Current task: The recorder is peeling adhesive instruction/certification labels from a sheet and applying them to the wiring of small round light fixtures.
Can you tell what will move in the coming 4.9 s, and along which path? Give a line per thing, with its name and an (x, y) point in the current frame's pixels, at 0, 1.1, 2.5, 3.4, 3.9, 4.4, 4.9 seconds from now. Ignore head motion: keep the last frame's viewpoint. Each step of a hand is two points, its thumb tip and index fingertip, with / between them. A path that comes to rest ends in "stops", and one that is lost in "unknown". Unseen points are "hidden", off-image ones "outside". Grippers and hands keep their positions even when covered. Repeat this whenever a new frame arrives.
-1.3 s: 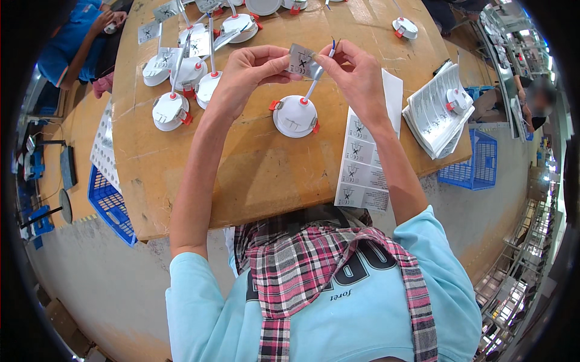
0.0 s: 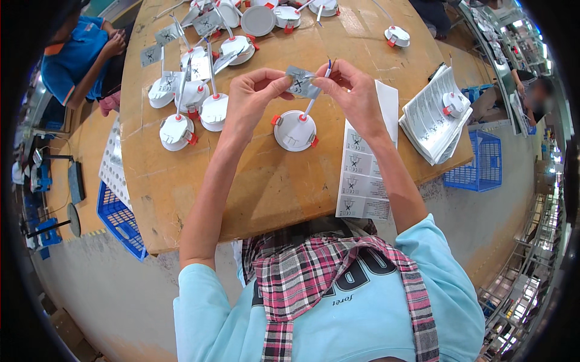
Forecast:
round white light fixture with red clips and wire: (295, 130) (294, 138) (300, 147) (304, 139) (305, 145) (297, 154) (293, 151)
silver printed adhesive label: (303, 82) (296, 91) (301, 98) (298, 91) (304, 97) (302, 100) (300, 97)
left hand: (289, 79)/(291, 81) (287, 84)/(290, 88) (289, 84)/(293, 90) (302, 96)/(307, 91) (306, 97)/(311, 95) (302, 101)/(307, 99) (297, 104)/(298, 103)
right hand: (317, 79)/(320, 80) (310, 79)/(305, 81) (312, 86)/(308, 98) (318, 85)/(312, 94) (314, 90)/(314, 94) (311, 92)/(311, 101) (309, 89)/(311, 99)

